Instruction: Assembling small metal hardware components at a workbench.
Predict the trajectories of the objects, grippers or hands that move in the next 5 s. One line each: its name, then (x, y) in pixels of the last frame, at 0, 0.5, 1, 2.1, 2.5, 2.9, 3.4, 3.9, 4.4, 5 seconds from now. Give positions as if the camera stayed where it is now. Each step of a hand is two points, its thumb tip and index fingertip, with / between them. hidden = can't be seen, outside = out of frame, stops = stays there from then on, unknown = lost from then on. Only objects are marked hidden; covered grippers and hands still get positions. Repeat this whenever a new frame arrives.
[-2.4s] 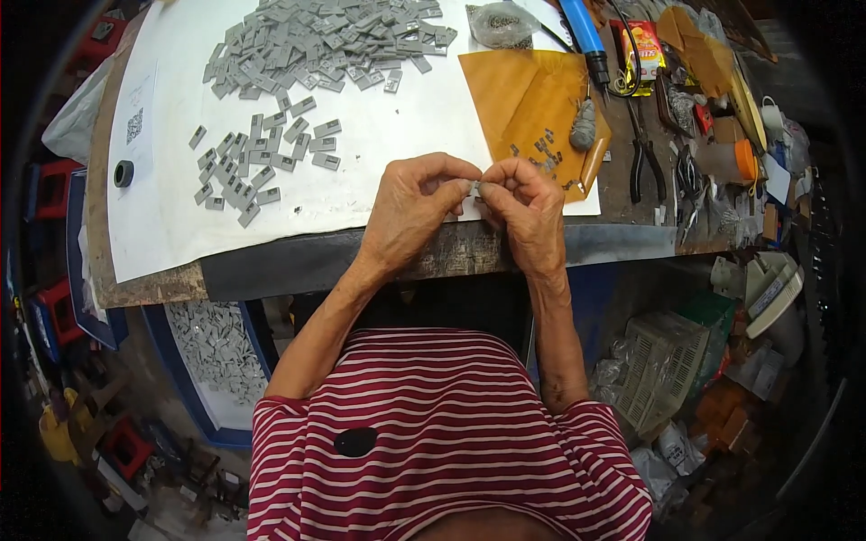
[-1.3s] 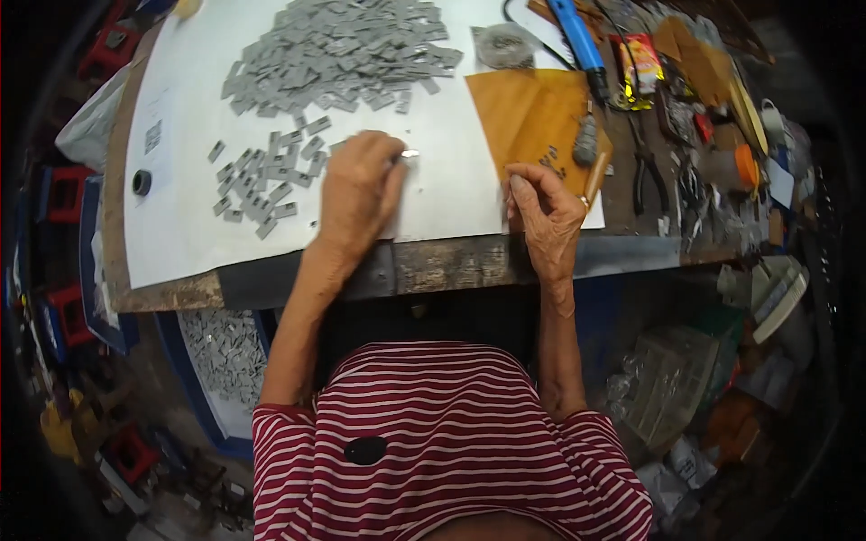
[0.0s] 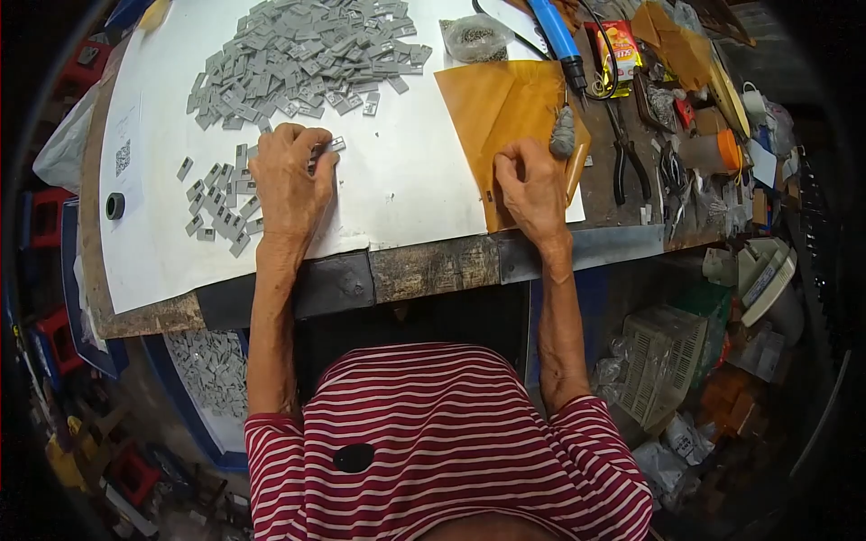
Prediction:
gray rectangular plate: (371, 104) (371, 104) (371, 104) (371, 104) (389, 115) (409, 128) (436, 146) (472, 182) (471, 179) (468, 192)
small dark metal clip: hidden (528, 152) (506, 166) (476, 165) (469, 177) (477, 182) (490, 179) (496, 173) (482, 180) (482, 189)
left hand: (329, 157)/(327, 142) (397, 164)/(404, 140) (494, 170)/(498, 151) (472, 168)/(473, 165) (381, 117)/(376, 106) (365, 119)/(366, 107) (422, 148)/(423, 150) (461, 183)/(469, 177) (462, 182)/(475, 172) (465, 181)/(466, 182)
right hand: (503, 159)/(509, 160) (539, 151)/(530, 150) (522, 165)/(508, 163) (487, 166)/(476, 166) (480, 173)/(472, 178) (487, 178)/(481, 183) (501, 178)/(494, 183) (506, 173)/(506, 186) (490, 174)/(487, 184) (490, 187)/(488, 194)

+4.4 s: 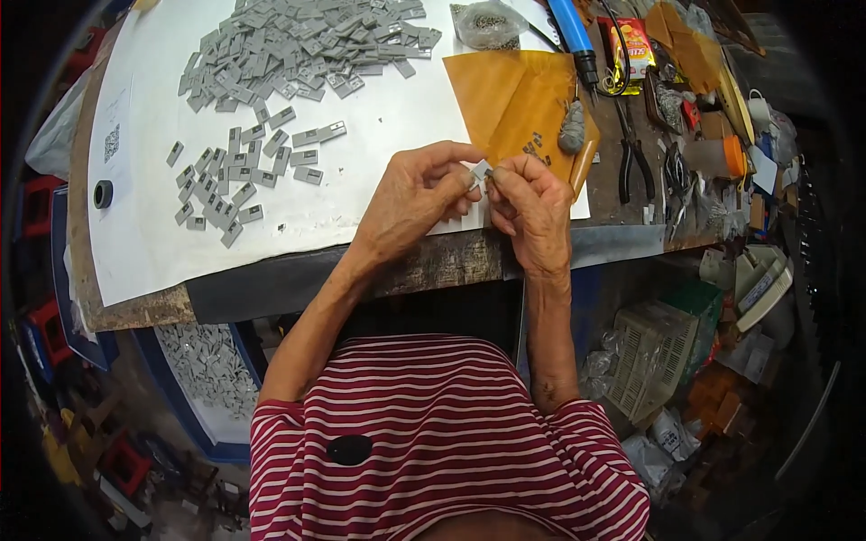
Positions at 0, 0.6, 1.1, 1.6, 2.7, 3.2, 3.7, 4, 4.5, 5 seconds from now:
gray rectangular plate: (479, 172) (476, 185) (483, 189) (481, 196) (467, 202) (426, 171) (358, 142) (347, 144) stops
small dark metal clip: (490, 173) (490, 183) (490, 194) (488, 198) hidden (433, 169) (364, 141) (353, 143) stops
left hand: (470, 174)/(482, 164) (473, 174)/(474, 174) (467, 178)/(468, 175) (468, 196)/(473, 185) (460, 209)/(466, 187) (416, 180)/(420, 161) (350, 151)/(350, 141) (337, 154)/(339, 142) (354, 159)/(356, 142) (470, 170)/(484, 152)
right hand: (499, 167)/(495, 177) (499, 181)/(496, 188) (501, 194)/(496, 200) (497, 196)/(495, 202) (483, 192)/(479, 193) (471, 168)/(455, 169) (544, 172)/(533, 168) (526, 167)/(527, 164) (511, 165)/(516, 163) (514, 162)/(517, 163)

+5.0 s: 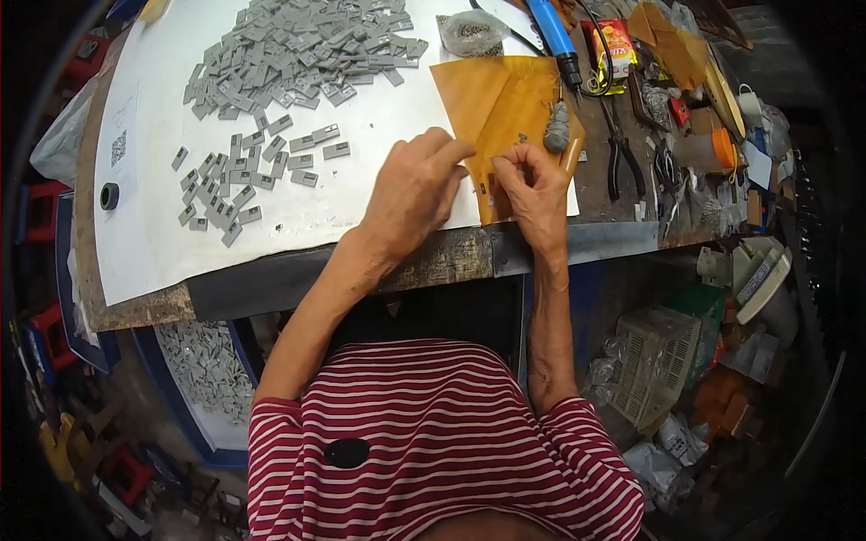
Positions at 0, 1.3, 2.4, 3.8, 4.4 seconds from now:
gray rectangular plate: (394, 77) (394, 77) (394, 77) (413, 111) (459, 186)
small dark metal clip: hidden (462, 185) (465, 190) (470, 198) (483, 191)
left hand: (457, 171)/(469, 153) (453, 177)/(448, 189) (376, 96)/(382, 88) (400, 109)/(399, 102) (449, 195)/(451, 181)
right hand: (500, 163)/(503, 164) (476, 179)/(465, 185) (473, 182)/(472, 192) (479, 194)/(476, 199) (496, 191)/(491, 198)

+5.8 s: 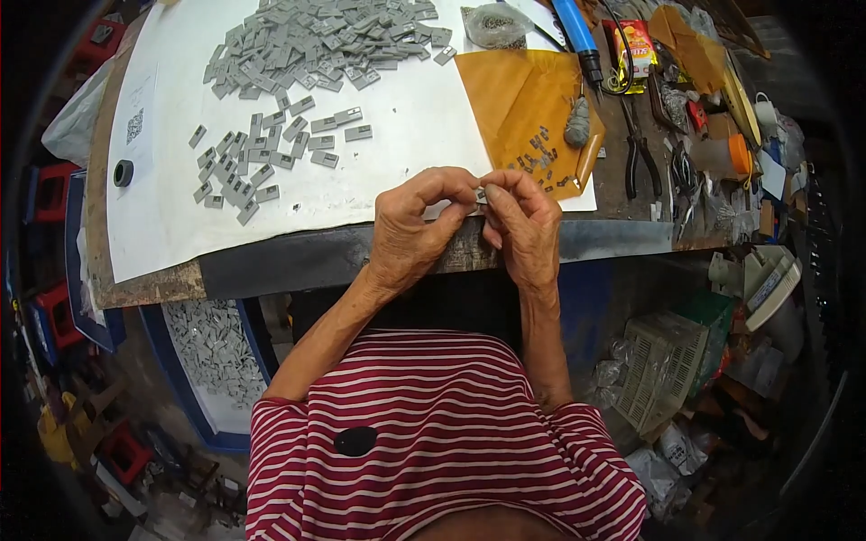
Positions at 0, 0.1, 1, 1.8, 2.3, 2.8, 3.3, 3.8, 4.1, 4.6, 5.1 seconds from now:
gray rectangular plate: (479, 195) (478, 196) (476, 199) (467, 209) (464, 196) hidden hidden hidden hidden hidden hidden
small dark metal clip: (483, 193) (482, 194) (479, 198) (476, 210) hidden hidden hidden hidden hidden hidden hidden
left hand: (462, 206)/(467, 198) (463, 206)/(468, 198) (462, 212)/(466, 204) (465, 216)/(470, 195) (458, 209)/(459, 188) (441, 210)/(434, 202) (424, 215)/(417, 207) (428, 218)/(423, 210) (434, 215)/(433, 206) (448, 222)/(447, 214) (460, 216)/(459, 212)
right hand: (490, 187)/(483, 187) (489, 188)/(482, 188) (488, 196)/(488, 194) (483, 206)/(479, 208) (480, 191)/(475, 193) (452, 195)/(452, 193) (433, 221)/(434, 210) (441, 235)/(441, 222) (446, 234)/(445, 223) (462, 221)/(456, 210) (466, 230)/(458, 210)

